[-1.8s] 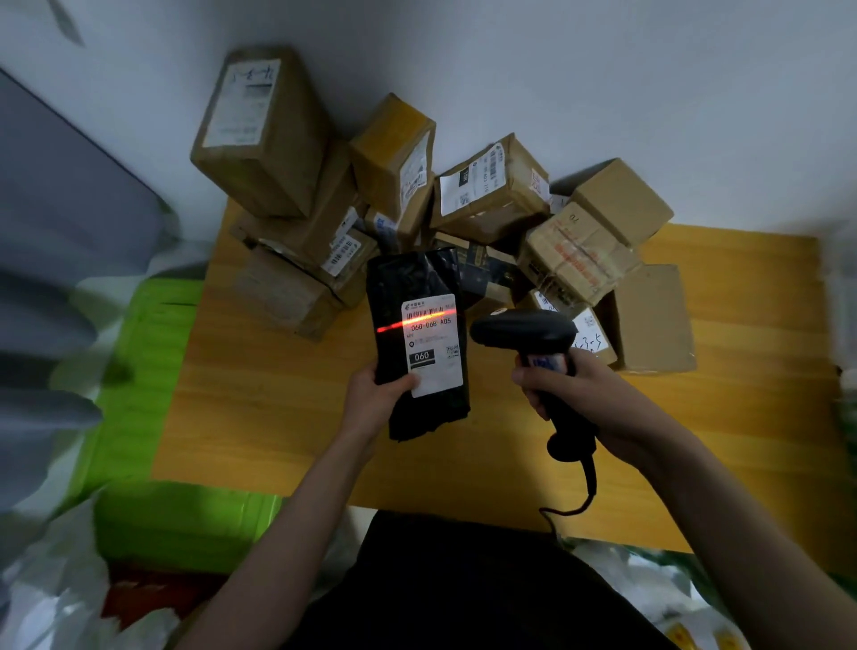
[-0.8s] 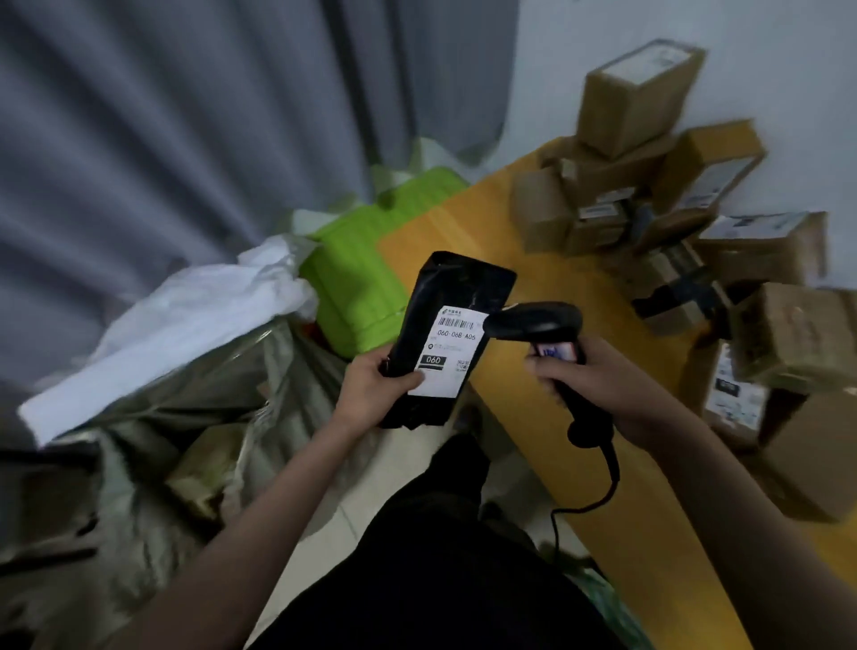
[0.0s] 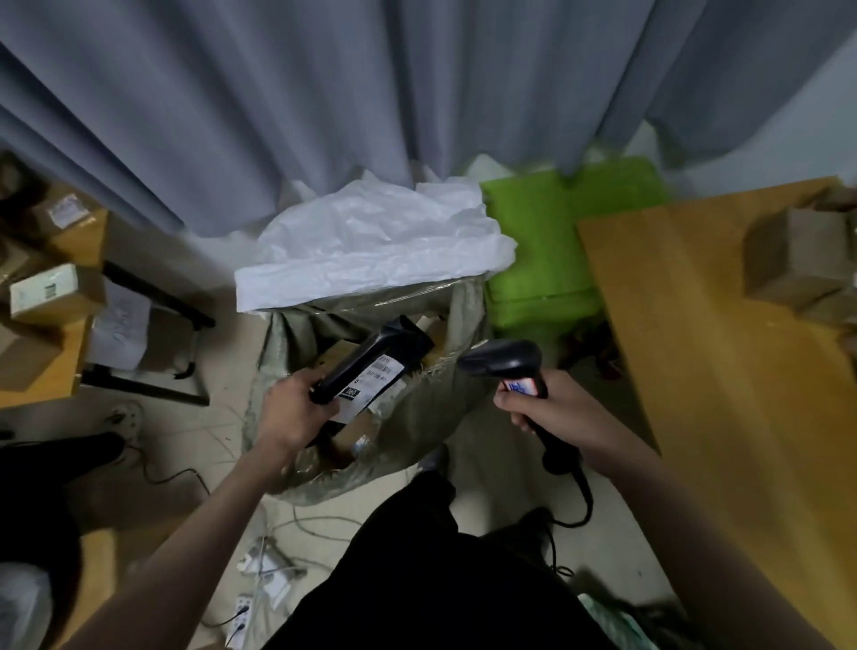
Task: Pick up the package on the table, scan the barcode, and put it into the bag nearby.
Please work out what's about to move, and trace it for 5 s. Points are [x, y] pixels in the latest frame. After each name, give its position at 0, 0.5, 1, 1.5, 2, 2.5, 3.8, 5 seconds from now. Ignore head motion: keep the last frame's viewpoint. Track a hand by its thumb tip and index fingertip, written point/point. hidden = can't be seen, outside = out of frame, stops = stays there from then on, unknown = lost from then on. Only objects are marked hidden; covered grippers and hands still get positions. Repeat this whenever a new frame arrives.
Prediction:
black barcode scanner: [514, 371] [512, 347] [694, 377] outside outside outside outside outside
black plastic mailer: [371, 374] [374, 328] hidden hidden hidden hidden hidden hidden
left hand: [334, 407]/[330, 386] [359, 351]/[355, 326] [503, 347]/[494, 323] [816, 487]/[807, 441] outside outside outside outside
right hand: [496, 397]/[499, 401] [489, 369]/[497, 376] [666, 398]/[671, 408] outside outside outside outside outside

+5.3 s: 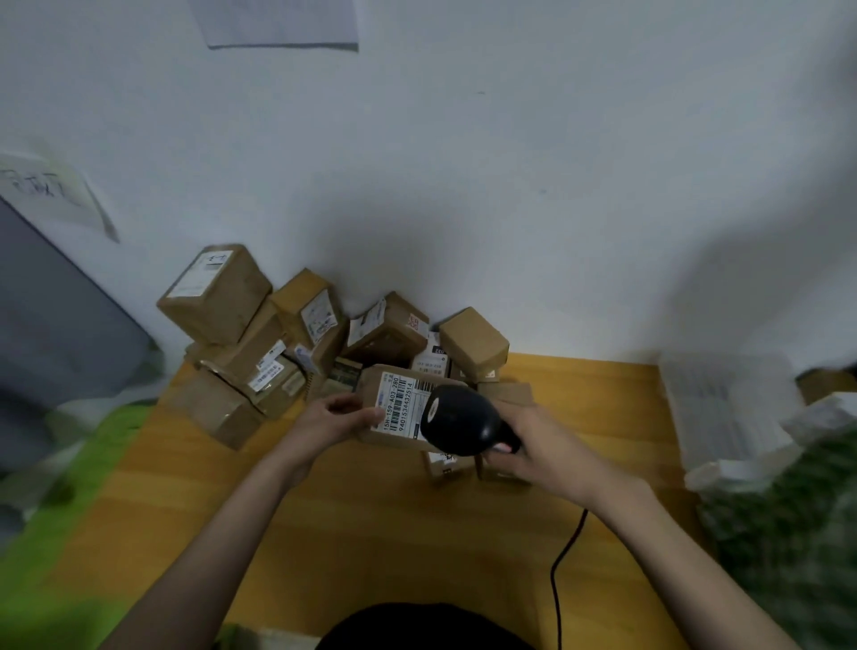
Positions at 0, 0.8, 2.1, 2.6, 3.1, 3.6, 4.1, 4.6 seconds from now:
black barcode scanner: [469, 423] [453, 468] outside outside outside outside outside outside
clear-taped cardboard box marked 4-3-11: [406, 406] [376, 454] outside outside outside outside outside hidden
left hand: [383, 412]/[367, 395] [355, 473]/[332, 443] outside outside outside outside outside outside
right hand: [480, 453]/[468, 434] [466, 508]/[440, 460] outside outside outside outside outside outside

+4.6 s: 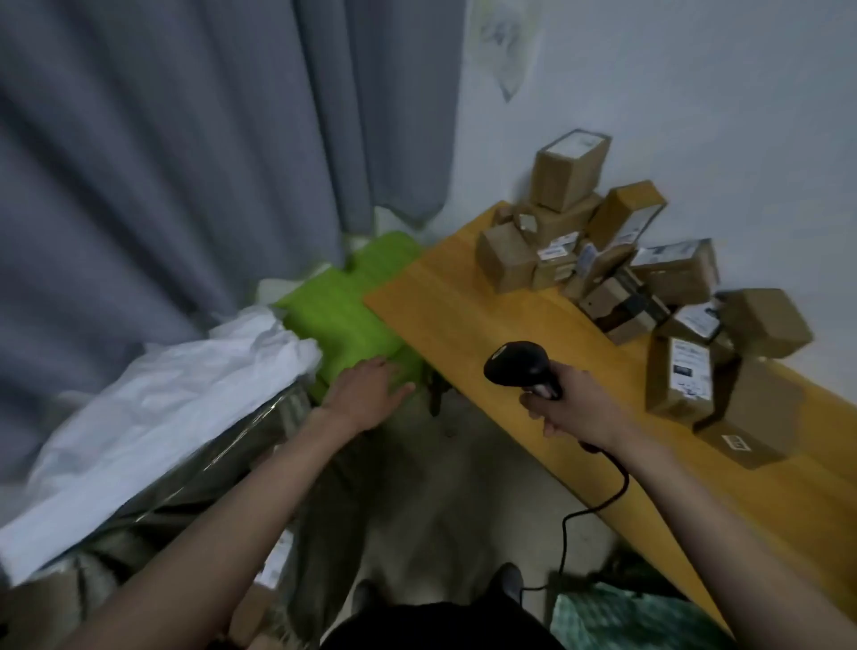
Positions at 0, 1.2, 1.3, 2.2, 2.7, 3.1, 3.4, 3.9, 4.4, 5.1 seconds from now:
black barcode scanner: [525, 370] [615, 260] [613, 263] [563, 298] [579, 322] [583, 311] [572, 312] [573, 311] [575, 314] [554, 313]
flat cardboard box marked 4-2-1: [505, 256] [509, 254] [510, 255] [509, 305] [515, 328] [523, 325] [520, 324] [518, 323] [508, 332] [503, 331]
left hand: [413, 384]/[402, 368] [510, 248]/[488, 259] [514, 240]/[497, 243] [505, 278]/[489, 292] [495, 324]/[484, 311] [508, 341]/[513, 295] [505, 341]/[513, 296] [508, 345]/[504, 299] [514, 361]/[476, 324] [491, 351]/[476, 352]
right hand: [526, 399]/[530, 393] [604, 278]/[609, 266] [601, 280]/[607, 268] [545, 296]/[548, 302] [562, 328]/[567, 330] [595, 327]/[585, 308] [590, 320]/[575, 305] [589, 324]/[576, 305] [574, 334]/[572, 323] [540, 344]/[539, 322]

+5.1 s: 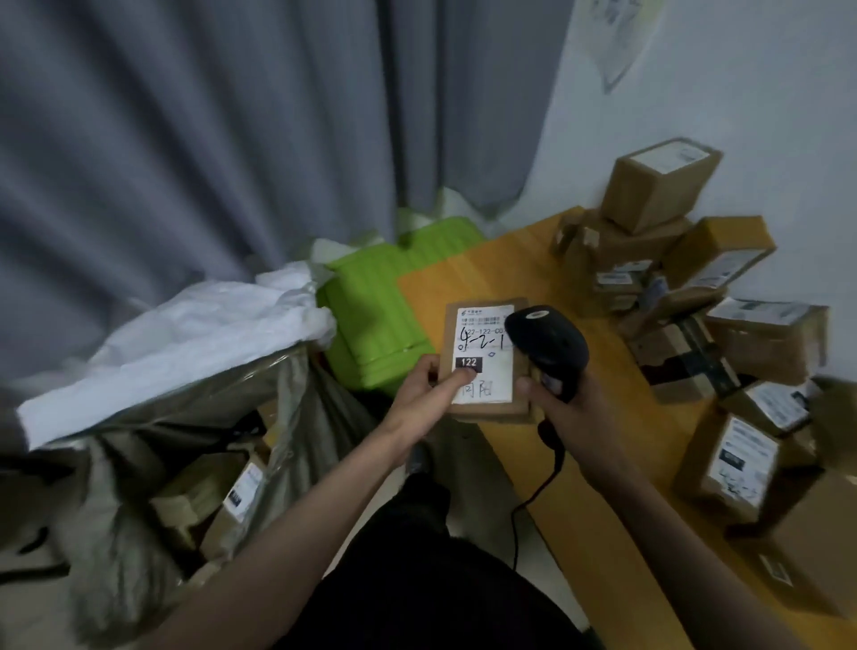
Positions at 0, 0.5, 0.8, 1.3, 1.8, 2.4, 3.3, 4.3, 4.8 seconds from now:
black barcode scanner: [550, 352] [344, 373] [223, 422] [189, 400] [427, 355] [738, 440] [750, 423] [735, 442] [693, 394]
flat cardboard box marked 4-2-1: [485, 358] [274, 411] [151, 464] [98, 437] [150, 442] hidden hidden hidden hidden
small cardboard box with black tape: [683, 359] [683, 359] [683, 359] [683, 359] [683, 359] [683, 359] [682, 361] [628, 401] [621, 393]
left hand: [470, 374]/[458, 370] [309, 443]/[290, 427] [191, 490]/[184, 495] [143, 451]/[137, 439] [346, 382]/[339, 356] [573, 391]/[570, 352] [676, 334]/[709, 317] [627, 386]/[607, 376] [622, 391]/[603, 384]
right hand: [523, 383]/[530, 358] [332, 419]/[334, 389] [220, 460]/[221, 441] [188, 431]/[197, 418] [420, 386]/[425, 378] [701, 464]/[709, 458] [717, 434]/[728, 430] [696, 444]/[707, 443] [655, 388]/[689, 401]

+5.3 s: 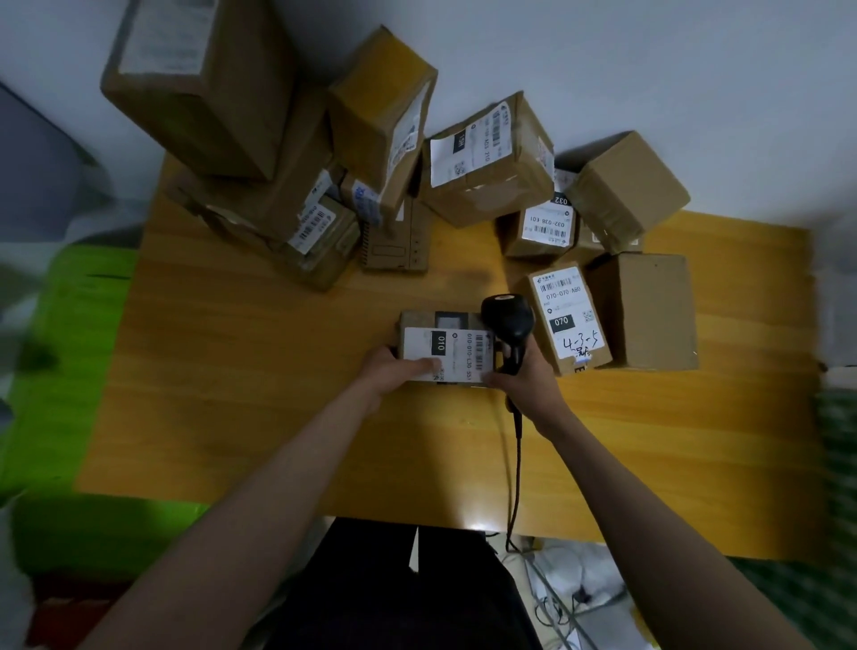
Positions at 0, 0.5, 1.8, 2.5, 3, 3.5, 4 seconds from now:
black barcode scanner: [509, 327] [530, 320] [640, 552] outside outside outside outside
small cardboard box with black tape: [446, 348] [446, 348] [361, 481] outside outside outside outside
left hand: [440, 364]/[418, 359] [427, 371]/[409, 355] [377, 607]/[279, 554] outside outside outside outside
right hand: [486, 381]/[501, 337] [501, 385]/[508, 340] [672, 581]/[621, 545] outside outside outside outside

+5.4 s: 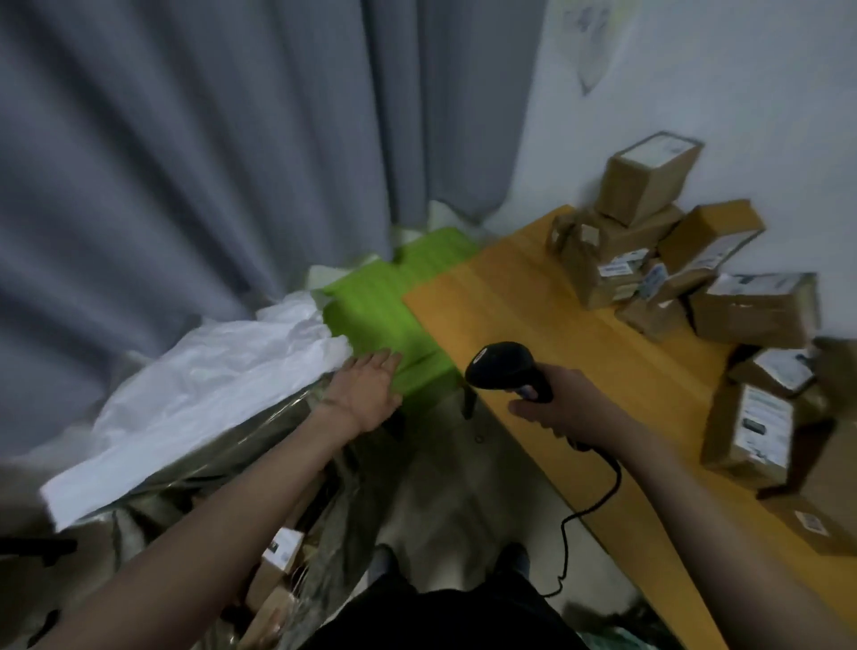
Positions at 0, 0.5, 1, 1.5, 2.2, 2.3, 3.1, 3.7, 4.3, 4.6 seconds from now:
black barcode scanner: [509, 373] outside outside outside outside outside outside outside outside [702, 430]
narrow cardboard box marked 4-3-5: [750, 433] [750, 433] [750, 433] [740, 429] [722, 441] [728, 446] [748, 395] [771, 358] [673, 353] [506, 437]
left hand: [400, 391]/[399, 348] [682, 420]/[683, 383] [761, 465]/[763, 452] [725, 461]/[750, 464] [742, 457]/[702, 410] [741, 455]/[715, 402] [783, 420]/[737, 385] [820, 398]/[773, 356] [728, 408]/[677, 372] [554, 498]/[519, 475]
right hand: [511, 403]/[511, 392] [850, 495]/[852, 489] outside [856, 518]/outside outside outside outside outside outside [687, 465]/[683, 470]

